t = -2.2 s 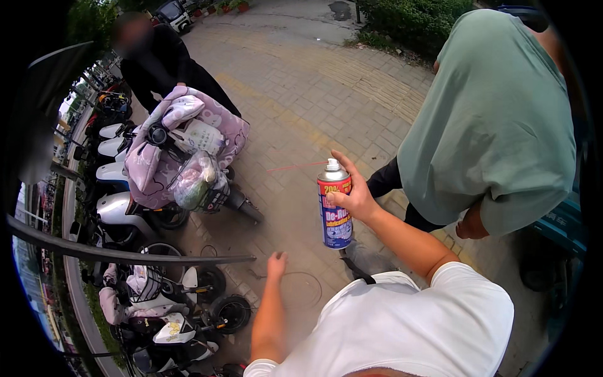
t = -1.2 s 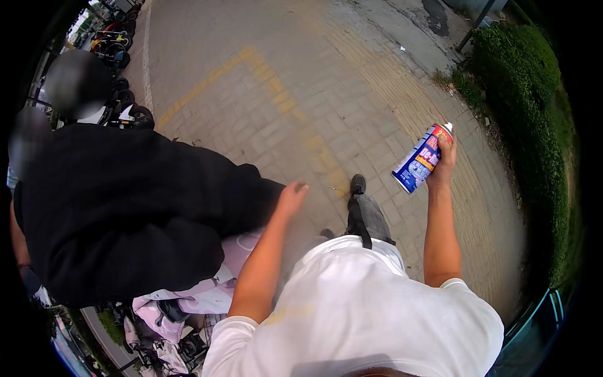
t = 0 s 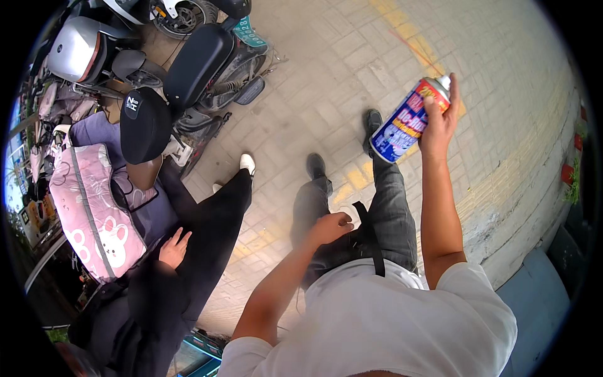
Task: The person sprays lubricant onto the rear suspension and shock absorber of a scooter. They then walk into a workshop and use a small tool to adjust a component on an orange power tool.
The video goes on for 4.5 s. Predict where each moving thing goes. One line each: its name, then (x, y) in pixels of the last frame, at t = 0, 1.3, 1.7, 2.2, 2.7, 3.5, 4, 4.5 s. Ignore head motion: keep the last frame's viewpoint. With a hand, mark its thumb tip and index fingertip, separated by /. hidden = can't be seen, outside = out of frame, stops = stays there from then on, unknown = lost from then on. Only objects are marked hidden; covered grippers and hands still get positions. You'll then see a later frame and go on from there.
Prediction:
blue and red lubricant spray can: (409, 121) (273, 103) (269, 104) (269, 103) (270, 104) (276, 99) stops
left hand: (349, 226)/(347, 219) (235, 93)/(237, 90) (231, 93)/(234, 91) (230, 93)/(234, 91) (231, 93)/(235, 90) (243, 87)/(247, 85) stops
right hand: (409, 108)/(435, 83) (263, 104)/(260, 87) (260, 105)/(257, 88) (260, 105)/(257, 88) (260, 106)/(258, 88) (266, 98)/(264, 82) stops

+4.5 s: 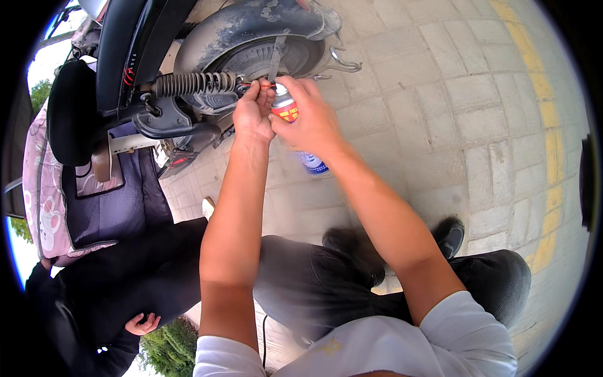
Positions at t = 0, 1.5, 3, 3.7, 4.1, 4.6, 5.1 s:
blue and red lubricant spray can: (298, 130) (225, 126) (242, 104) (233, 148) (227, 140) (228, 139) (221, 137)
left hand: (253, 82)/(259, 81) (165, 82)/(175, 75) (207, 151)/(219, 139) (314, 278)/(305, 257) (282, 255)/(277, 240) (286, 252)/(279, 234) (284, 256)/(274, 239)
right hand: (275, 119)/(281, 81) (198, 122)/(194, 76) (220, 86)/(237, 45) (219, 146)/(211, 119) (213, 138)/(204, 115) (214, 138)/(205, 114) (210, 135)/(200, 112)

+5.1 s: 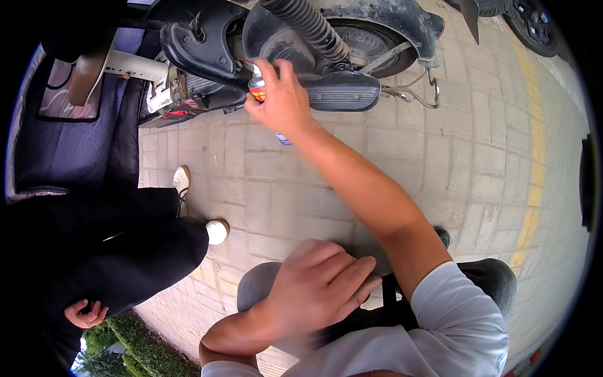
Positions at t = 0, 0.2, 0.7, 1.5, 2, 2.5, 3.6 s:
blue and red lubricant spray can: (269, 106) (266, 92) (266, 84) (278, 96) (381, 183) hidden hidden
left hand: (366, 281)/(370, 263) (369, 287)/(367, 272) (348, 285)/(345, 271) (351, 288)/(350, 273) (408, 287)/(409, 279) (429, 356)/(415, 344) unknown
right hand: (254, 97)/(259, 62) (247, 82)/(250, 46) (245, 73)/(248, 41) (258, 81)/(268, 48) (368, 170)/(385, 136) unknown

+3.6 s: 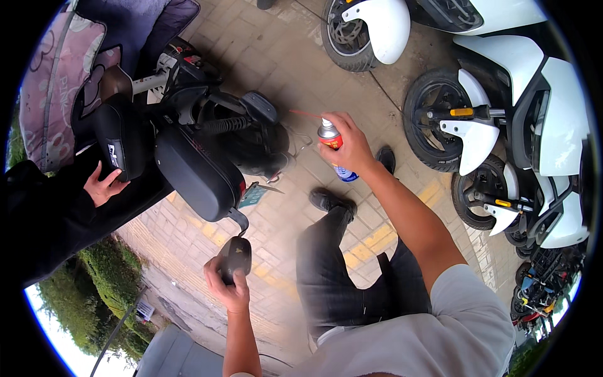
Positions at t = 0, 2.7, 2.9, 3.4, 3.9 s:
blue and red lubricant spray can: (337, 151) (234, 93) (247, 105) (237, 132) (236, 135)
left hand: (239, 267)/(219, 256) (237, 323)/(218, 295) (235, 308)/(215, 300) (229, 321)/(206, 304) (226, 323)/(205, 303)
right hand: (324, 144)/(326, 115) (226, 96)/(210, 91) (240, 107)/(221, 96) (237, 133)/(223, 135) (237, 136)/(221, 139)

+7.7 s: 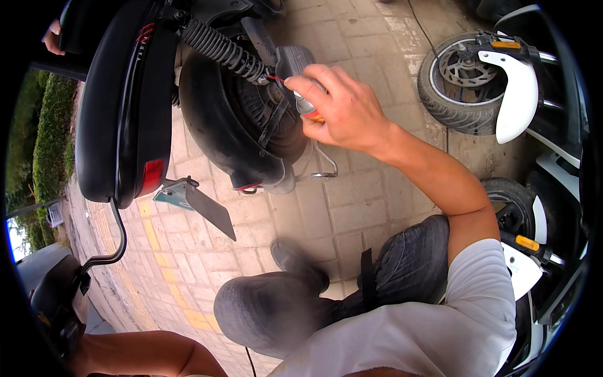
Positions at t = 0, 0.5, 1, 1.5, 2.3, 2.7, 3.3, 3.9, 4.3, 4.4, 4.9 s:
blue and red lubricant spray can: (316, 108) (309, 109) (369, 99) (424, 27) (428, 32) (416, 33) (407, 33) (355, 43) (312, 30) (308, 32) (302, 32)
right hand: (315, 112)/(295, 85) (307, 115)/(285, 87) (344, 85)/(354, 33) outside outside (403, 0)/outside (391, 2)/outside (331, 27)/outside (295, 28)/outside (293, 31)/(281, 3) (287, 31)/(277, 6)

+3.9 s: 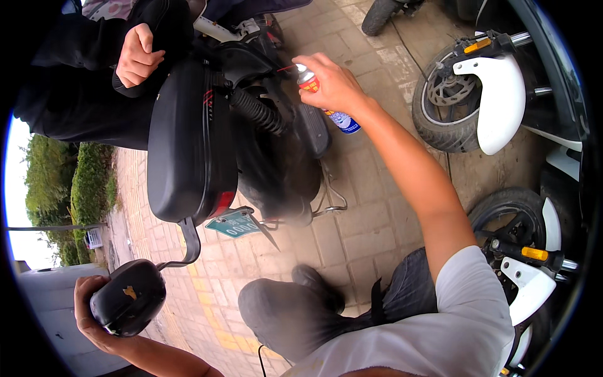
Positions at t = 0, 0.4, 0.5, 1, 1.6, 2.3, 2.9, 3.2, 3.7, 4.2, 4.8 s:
blue and red lubricant spray can: (326, 100) (299, 91) (297, 93) (294, 92) (290, 92) (363, 168) (378, 171) (372, 176) (373, 171) (368, 222) (228, 328)
left hand: (81, 325)/(93, 281) (88, 337)/(94, 288) (81, 332)/(91, 291) (80, 335)/(88, 291) (77, 332)/(81, 285) (64, 319)/(67, 278) (56, 304)/(68, 274) (64, 312)/(75, 278) (63, 321)/(73, 283) (157, 355)/(132, 305) (137, 295)/(148, 293)
right hand: (304, 92)/(298, 61) (286, 92)/(272, 70) (286, 94)/(271, 73) (283, 93)/(271, 73) (280, 93)/(268, 74) (348, 168)/(340, 138) (363, 173)/(362, 137) (358, 178)/(356, 143) (359, 173)/(357, 137) (353, 183)/(393, 138) (227, 311)/(259, 310)

